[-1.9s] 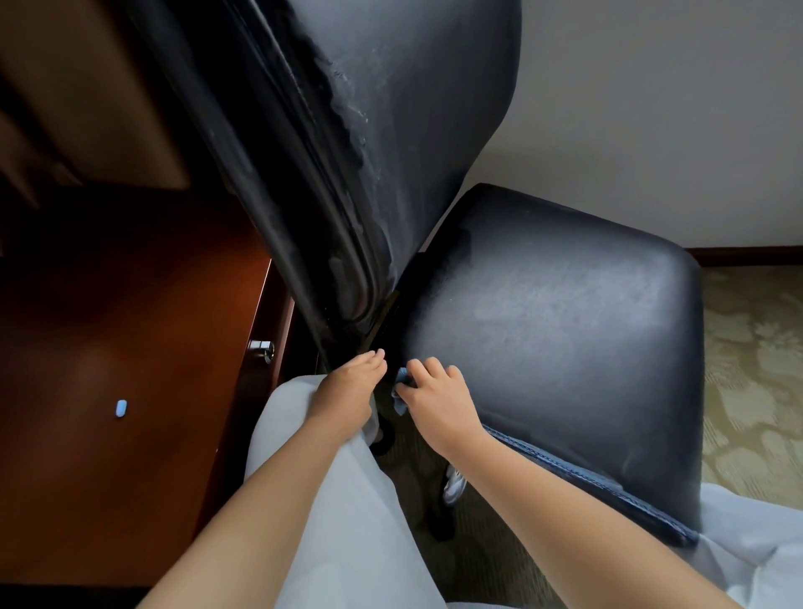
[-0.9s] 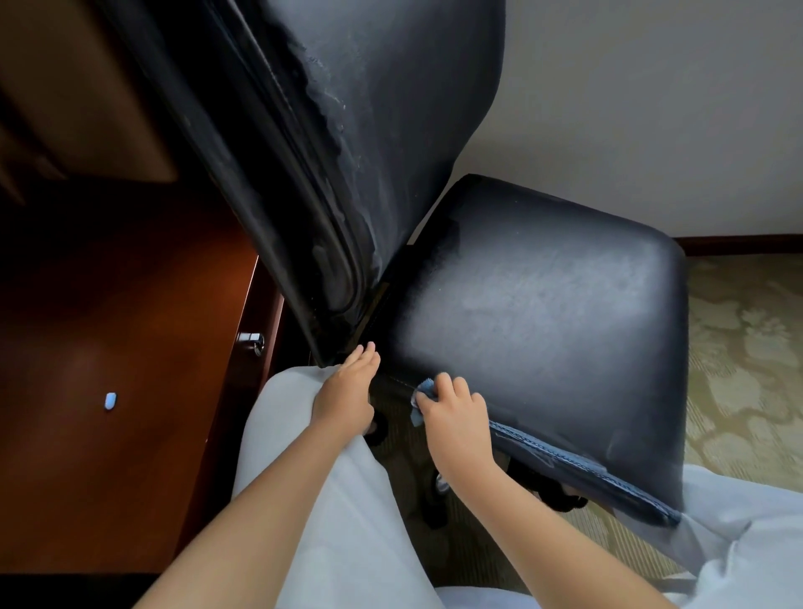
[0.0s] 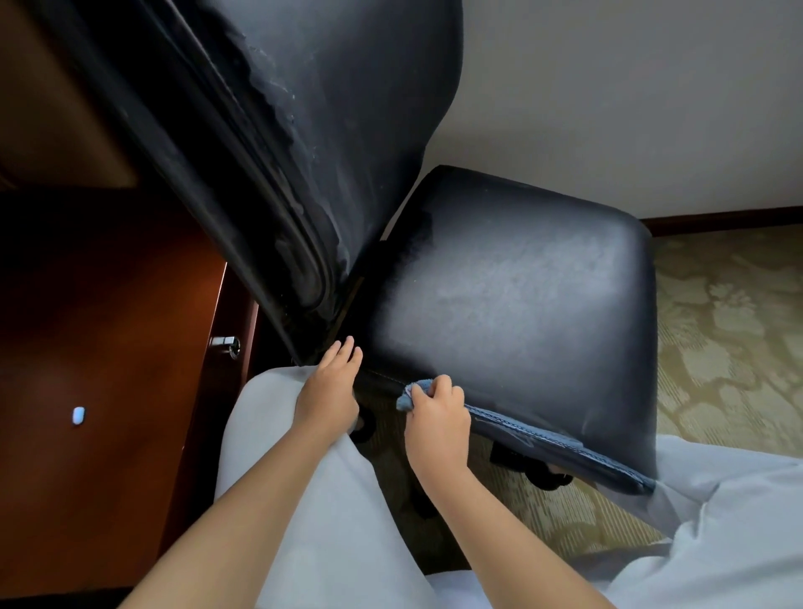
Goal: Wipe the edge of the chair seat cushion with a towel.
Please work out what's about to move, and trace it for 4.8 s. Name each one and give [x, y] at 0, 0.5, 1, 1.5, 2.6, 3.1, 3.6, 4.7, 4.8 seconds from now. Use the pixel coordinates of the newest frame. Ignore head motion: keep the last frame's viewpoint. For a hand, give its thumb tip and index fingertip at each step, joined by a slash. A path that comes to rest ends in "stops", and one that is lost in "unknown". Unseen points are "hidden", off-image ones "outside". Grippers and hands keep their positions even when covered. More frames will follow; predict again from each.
small blue towel: [415, 394] [428, 401] [463, 426] [479, 434] [493, 435] [511, 433] [505, 435] [523, 437] [505, 440]
black leather swivel chair: [401, 249] [404, 251] [402, 268] [402, 272] stops
left hand: [336, 390]/[357, 336] [351, 404]/[373, 340] [381, 440]/[400, 372] [384, 476]/[422, 402] [398, 449]/[435, 394] [396, 454]/[435, 396] [398, 456]/[436, 398] [410, 455]/[446, 397] [407, 457]/[445, 398]
right hand: [403, 440]/[410, 414] [417, 452]/[424, 412] [460, 437]/[470, 404] [471, 449]/[488, 404] [476, 472]/[499, 420] [506, 441]/[526, 400] [503, 444]/[523, 401] [512, 448]/[536, 408] [498, 455]/[517, 411]

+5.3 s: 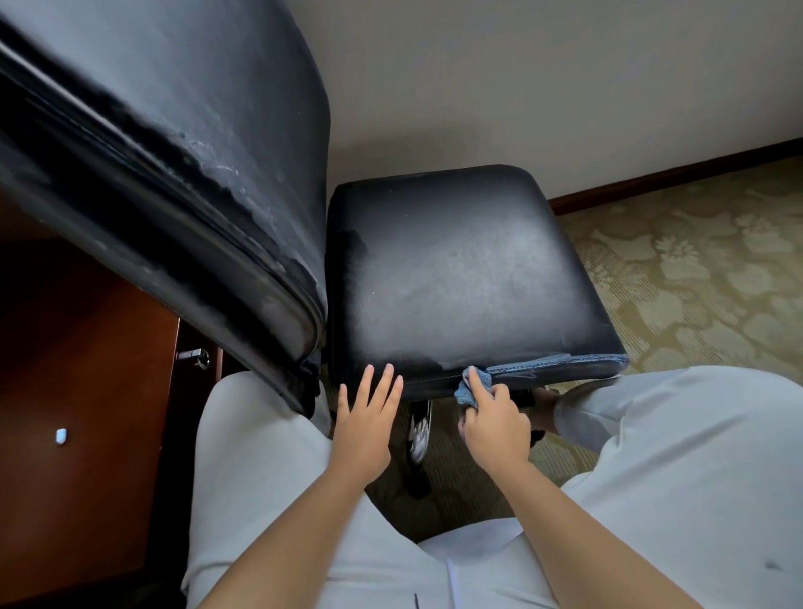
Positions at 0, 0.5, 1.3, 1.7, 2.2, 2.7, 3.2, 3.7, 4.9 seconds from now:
small blue towel: [473, 388] [482, 387] [495, 386] [481, 385] [500, 383] [486, 386] [508, 385] [490, 389] [516, 387]
left hand: [373, 427]/[395, 369] [373, 428]/[396, 369] [366, 427]/[391, 371] [404, 411]/[429, 356] [411, 415]/[431, 354] [420, 409]/[420, 350] [429, 403]/[449, 350] [424, 402]/[444, 349] [433, 418]/[459, 353]
right hand: [469, 402]/[481, 361] [478, 399]/[485, 363] [486, 400]/[504, 361] [476, 399]/[488, 357] [492, 394]/[512, 356] [479, 401]/[498, 358] [503, 397]/[524, 359] [482, 413]/[492, 373] [508, 401]/[534, 367]

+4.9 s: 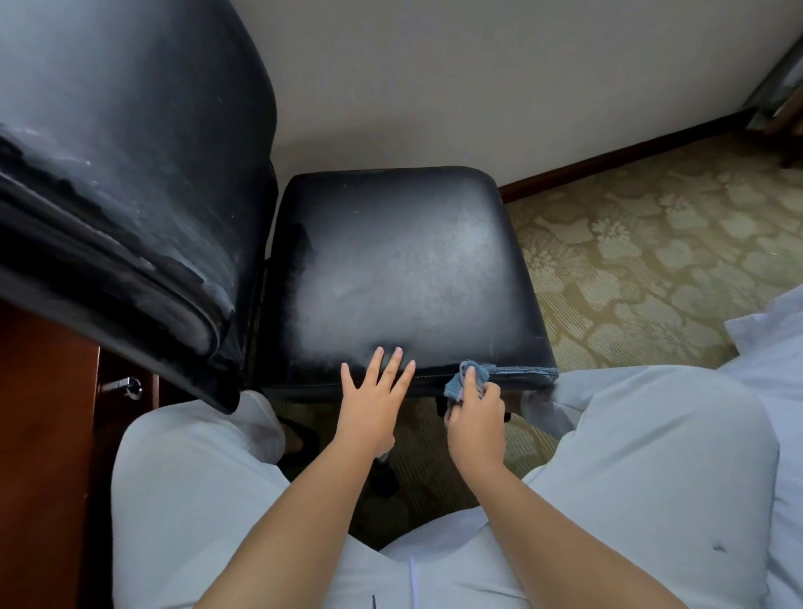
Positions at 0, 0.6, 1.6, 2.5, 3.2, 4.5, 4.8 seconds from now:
small blue towel: [465, 382] [477, 384] [487, 396] [498, 396] [464, 405] [495, 435] [504, 406]
black leather swivel chair: [282, 262] [283, 262] [289, 254] [292, 251] [299, 251] stops
left hand: [387, 422]/[408, 355] [379, 417]/[401, 355] [393, 422]/[409, 357] [412, 412]/[443, 353] [412, 410]/[437, 349] [403, 418]/[434, 351] [408, 408]/[420, 346]
right hand: [459, 397]/[481, 361] [468, 399]/[490, 366] [480, 409]/[505, 377] [487, 412]/[516, 376] [459, 426]/[477, 379] [514, 422]/[522, 418] [495, 411]/[515, 396]

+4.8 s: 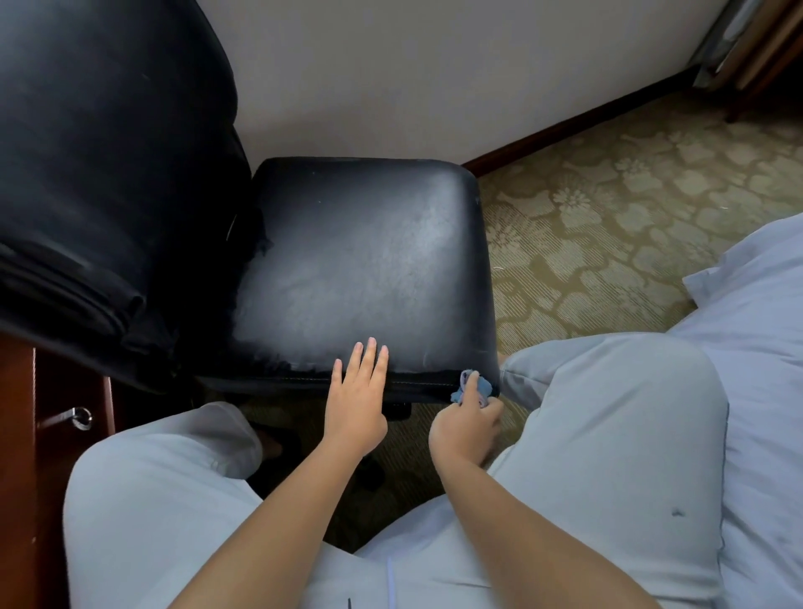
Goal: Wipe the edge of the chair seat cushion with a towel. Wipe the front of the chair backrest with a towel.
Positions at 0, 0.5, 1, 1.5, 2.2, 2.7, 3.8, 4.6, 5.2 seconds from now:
small blue towel: [470, 389] [408, 381] [432, 366] [357, 379] [316, 391] [306, 399] [269, 400] [225, 416] [210, 405]
black leather swivel chair: [243, 252] [236, 254] [228, 259] [223, 271] [218, 270] [214, 272] [204, 277] [212, 289] [211, 290]
left hand: [376, 402]/[380, 339] [315, 420]/[331, 362] [308, 442]/[320, 380] [295, 428]/[301, 378] [234, 434]/[239, 384] [236, 444]/[229, 380] [137, 436]/[150, 420] [128, 438]/[115, 408] [78, 424]/[88, 397]
right hand: [462, 395]/[481, 378] [389, 420]/[411, 367] [428, 390]/[443, 342] [357, 402]/[357, 350] [323, 430]/[318, 372] [306, 424]/[303, 368] [282, 420]/[259, 377] [233, 423]/[224, 380] [199, 407]/[211, 369]

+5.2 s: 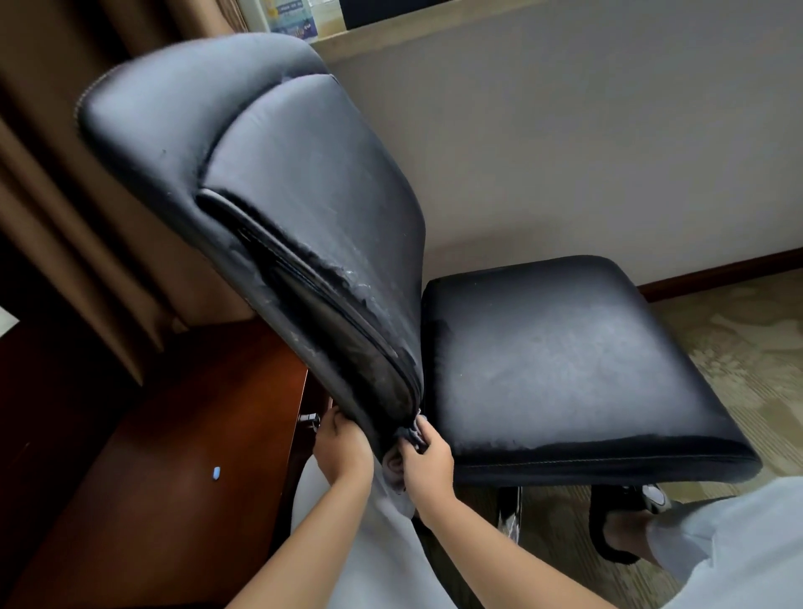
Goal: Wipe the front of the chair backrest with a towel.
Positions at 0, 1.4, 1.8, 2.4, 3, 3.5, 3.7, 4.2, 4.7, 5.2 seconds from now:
small blue towel: [409, 439] [401, 366] [399, 362] [385, 345] [367, 328] [335, 299] [291, 255] [224, 199] [350, 315] [352, 315]
black leather swivel chair: [433, 352] [424, 351] [425, 351] [425, 351] [419, 350] [413, 348] [409, 349] [403, 338] [408, 345] [414, 348]
left hand: [341, 419]/[353, 403] [269, 361]/[280, 346] [259, 348]/[280, 344] [267, 295]/[297, 279] [231, 278]/[216, 255] [172, 242]/[194, 212] [153, 236]/[205, 219] [175, 248]/[212, 200] [182, 264]/[195, 220] [210, 285]/[217, 242]
right hand: [404, 438]/[415, 412] [396, 366]/[389, 350] [386, 365]/[381, 344] [377, 351]/[376, 338] [357, 336]/[359, 302] [332, 311]/[323, 273] [281, 267]/[274, 236] [224, 223]/[191, 177] [345, 321]/[343, 287] [344, 319]/[340, 283]

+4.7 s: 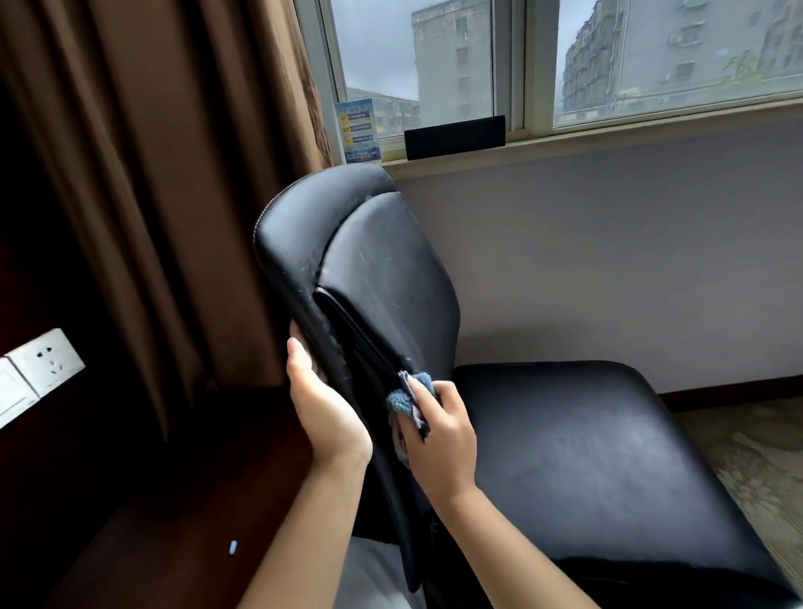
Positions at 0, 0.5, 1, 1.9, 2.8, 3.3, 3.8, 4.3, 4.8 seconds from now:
small blue towel: [409, 398] [411, 398] [416, 405] [424, 425] [388, 441] [384, 442] [388, 440] [349, 312] [337, 246]
black leather swivel chair: [457, 432] [461, 438] [462, 432] [458, 436] [447, 448] [444, 447] [444, 446] [448, 432] [446, 378]
left hand: [291, 341]/[301, 306] [306, 361]/[313, 325] [312, 357]/[309, 327] [311, 363]/[312, 331] [290, 369]/[317, 339] [284, 365]/[319, 337] [281, 356]/[318, 334] [253, 285]/[281, 278] [269, 233]/[280, 252]
right hand: [403, 403]/[406, 372] [403, 401]/[403, 369] [409, 403]/[417, 374] [421, 428]/[421, 397] [388, 443]/[380, 418] [392, 440]/[380, 418] [393, 439]/[383, 414] [345, 325]/[348, 288] [326, 245]/[320, 229]

